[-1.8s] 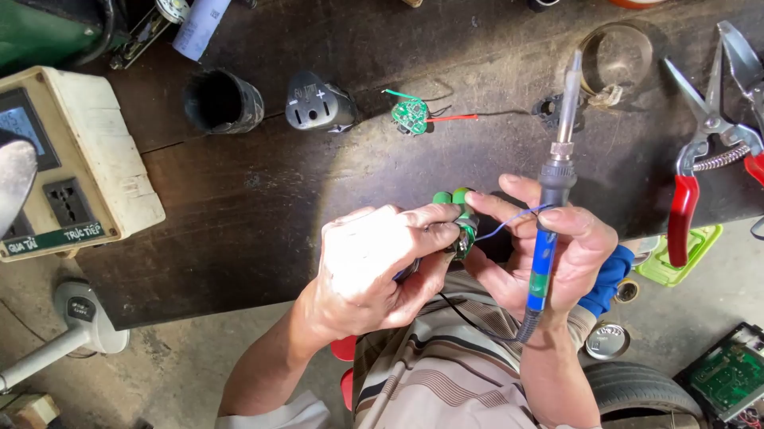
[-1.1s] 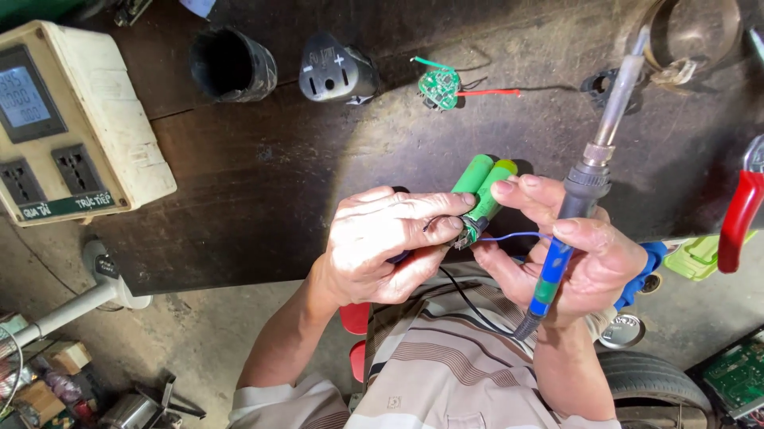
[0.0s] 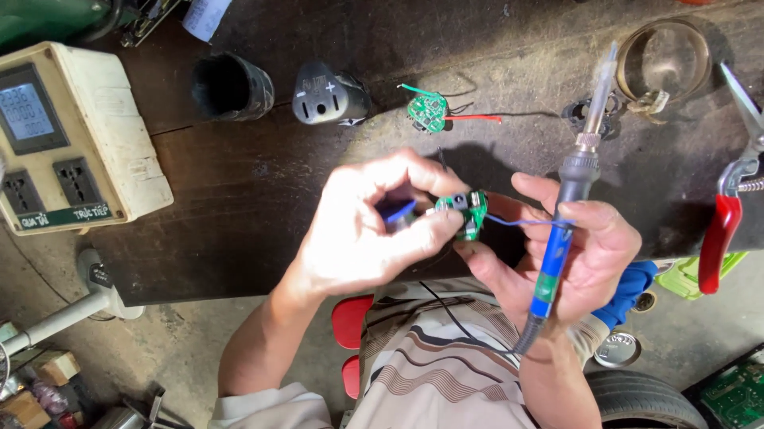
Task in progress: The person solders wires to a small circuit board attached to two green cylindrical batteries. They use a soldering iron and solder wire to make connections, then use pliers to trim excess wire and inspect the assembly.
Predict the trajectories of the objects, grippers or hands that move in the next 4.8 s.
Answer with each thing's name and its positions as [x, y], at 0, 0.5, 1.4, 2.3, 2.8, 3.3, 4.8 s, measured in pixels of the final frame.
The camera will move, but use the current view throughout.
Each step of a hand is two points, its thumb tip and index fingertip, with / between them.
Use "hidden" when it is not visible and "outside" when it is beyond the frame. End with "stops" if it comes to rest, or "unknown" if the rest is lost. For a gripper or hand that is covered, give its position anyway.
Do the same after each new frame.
green battery pack with circuit board: [464, 214] [459, 207] [460, 212] [495, 253] [508, 252] [510, 249] [501, 246]
blue-handled soldering iron: [573, 191] [570, 198] [565, 201] [632, 277] [614, 355] [597, 376] [560, 361]
blue spool of solder wire: [398, 213] [394, 195] [396, 202] [435, 289] [445, 288] [449, 285] [438, 283]
left hand: [458, 217]/[460, 203] [450, 192]/[445, 187] [448, 187]/[443, 186] [472, 264]/[466, 249] [478, 256]/[468, 263] [480, 256]/[470, 257] [475, 254]/[459, 258]
right hand: [467, 252]/[571, 210] [461, 239]/[559, 211] [462, 238]/[553, 208] [565, 318]/[620, 308] outside/[586, 370] [608, 419]/[596, 381] [554, 373]/[564, 356]

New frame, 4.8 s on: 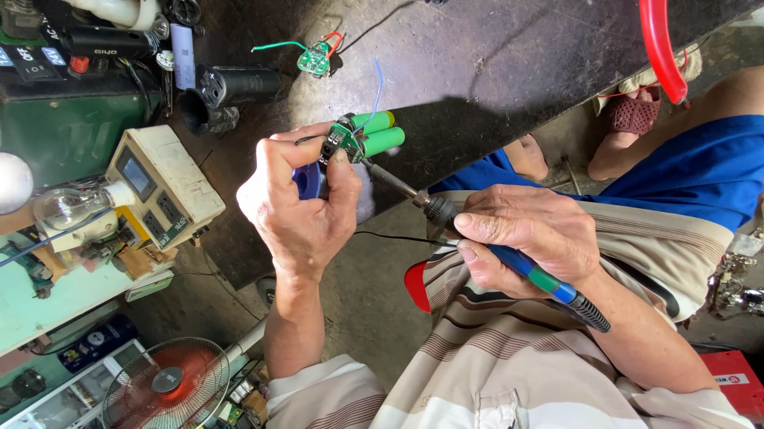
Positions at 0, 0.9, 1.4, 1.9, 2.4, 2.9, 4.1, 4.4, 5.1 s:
blue-handled soldering iron: [463, 226] [463, 227] [463, 227] [467, 222] [469, 222] [467, 221] [404, 134] [398, 139] [413, 137]
blue spool of solder wire: [307, 181] [307, 181] [307, 182] [305, 179] [306, 179] [306, 180] [323, 181] [326, 184] [330, 183]
right hand: [465, 240]/[461, 219] [464, 241]/[460, 218] [465, 241]/[461, 218] [466, 239]/[466, 210] [470, 241]/[468, 212] [470, 239]/[468, 212] [390, 155]/[394, 151] [386, 157]/[390, 151] [397, 161]/[409, 146]

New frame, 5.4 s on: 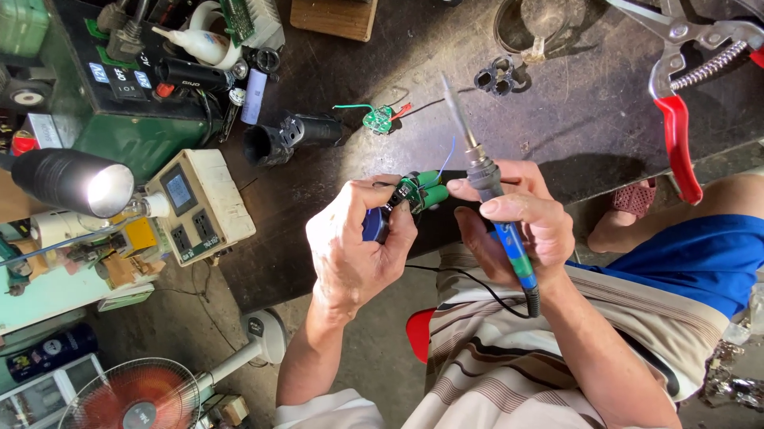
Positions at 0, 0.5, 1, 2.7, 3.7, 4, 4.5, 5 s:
green battery pack with circuit board: [419, 191] [415, 193] [406, 196] [406, 196] [406, 196] [410, 200] [448, 203] [456, 243]
blue-handled soldering iron: [489, 191] [501, 186] [505, 180] hidden hidden hidden hidden hidden
blue spool of solder wire: [374, 223] [370, 228] [316, 236] [331, 238] stops
left hand: [399, 204]/[391, 199] [399, 211]/[387, 191] [318, 220]/[311, 209] [273, 281]/[266, 275] [410, 238]/[358, 199] [424, 210]/[396, 179] [422, 215]/[416, 183] [423, 240]/[427, 224]
right hand: [469, 211]/[485, 197] [475, 207]/[504, 214] [463, 215]/[503, 199] unknown

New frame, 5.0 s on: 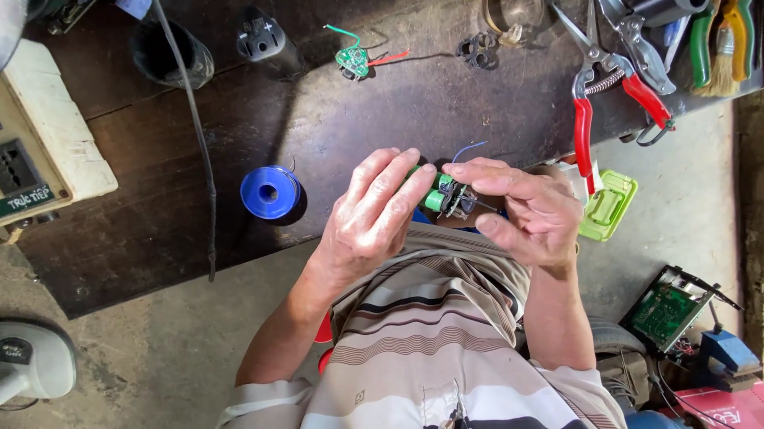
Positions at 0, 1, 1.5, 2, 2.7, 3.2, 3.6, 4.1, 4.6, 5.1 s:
green battery pack with circuit board: [442, 194] [442, 196] [441, 197] [432, 197] [428, 194] [424, 190] [419, 181] [416, 173] stops
left hand: [415, 190]/[437, 170] [414, 192]/[435, 171] [413, 190]/[441, 169] [408, 190]/[418, 176] [417, 198]/[415, 183] [429, 213]/[413, 185] [420, 197]/[406, 171] [420, 189]/[408, 159] [406, 181]/[416, 156] [412, 179]/[418, 156]
right hand: [469, 219]/[472, 189] [478, 191]/[488, 172] [454, 203]/[455, 190] [448, 211]/[436, 186] [437, 203]/[432, 171] [430, 207]/[441, 168] [441, 184]/[434, 159] [435, 188]/[452, 137] [433, 187]/[450, 157] [430, 188]/[447, 158]

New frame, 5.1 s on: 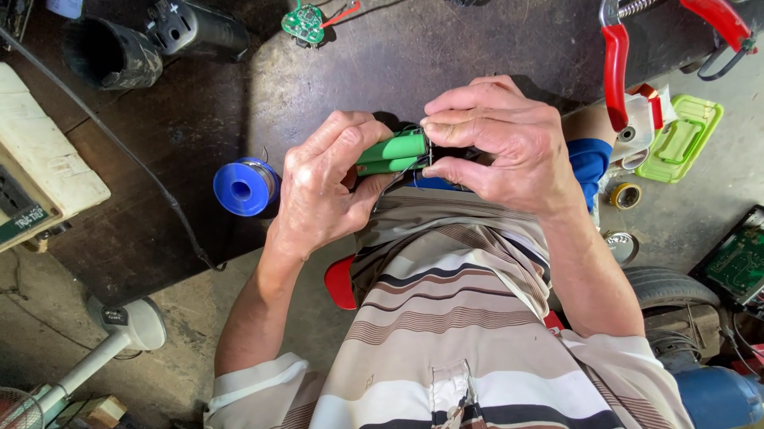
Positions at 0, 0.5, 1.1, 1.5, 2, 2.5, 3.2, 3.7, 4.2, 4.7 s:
green battery pack with circuit board: [393, 153] [397, 157] [397, 157] [393, 153] [390, 157] [386, 153] [379, 149] [383, 142] [379, 139] [385, 138]
left hand: [388, 162]/[387, 137] [396, 169]/[407, 123] [405, 174]/[407, 129] [403, 169]/[392, 139] [386, 209]/[347, 194] [366, 175]/[359, 162] [356, 163]/[348, 142] [367, 170]/[350, 133] [363, 167]/[342, 157] [364, 167]/[333, 156]
right hand: [411, 169]/[426, 133] [418, 172]/[427, 131] [417, 169]/[430, 132] [419, 161]/[426, 127] [415, 159]/[424, 131] [412, 158]/[423, 143] [402, 155]/[410, 125] [398, 134]/[405, 106] [392, 147]/[389, 138] [392, 150]/[391, 139]

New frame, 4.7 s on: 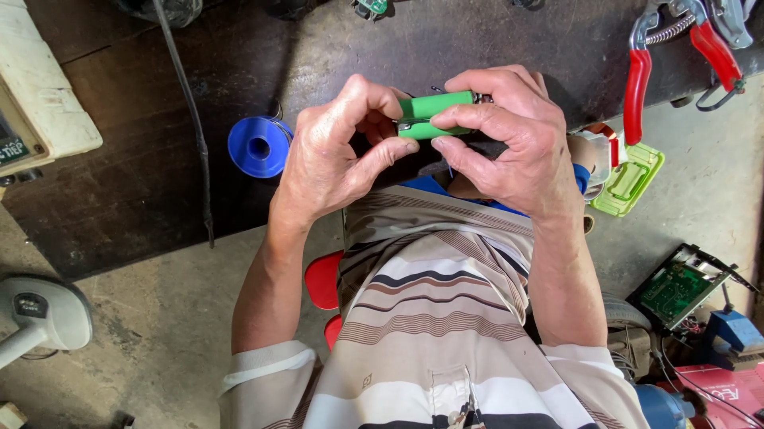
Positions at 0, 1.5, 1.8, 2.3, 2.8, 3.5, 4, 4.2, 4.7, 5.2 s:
left hand: [413, 141]/[387, 125] [417, 144]/[404, 110] [414, 142]/[404, 109] [414, 146]/[403, 116] [415, 150]/[406, 122] [417, 147]/[409, 114] [428, 163]/[423, 115] [417, 145]/[425, 121] [442, 163]/[418, 155] [441, 164]/[437, 75]
right hand: [435, 131]/[440, 119] [462, 132]/[498, 81] [460, 127]/[486, 91] [449, 129]/[454, 118] [442, 134]/[455, 123] [448, 129]/[447, 124] [447, 128]/[446, 127] [451, 133]/[481, 100] [460, 141]/[495, 87] [439, 170]/[478, 81]

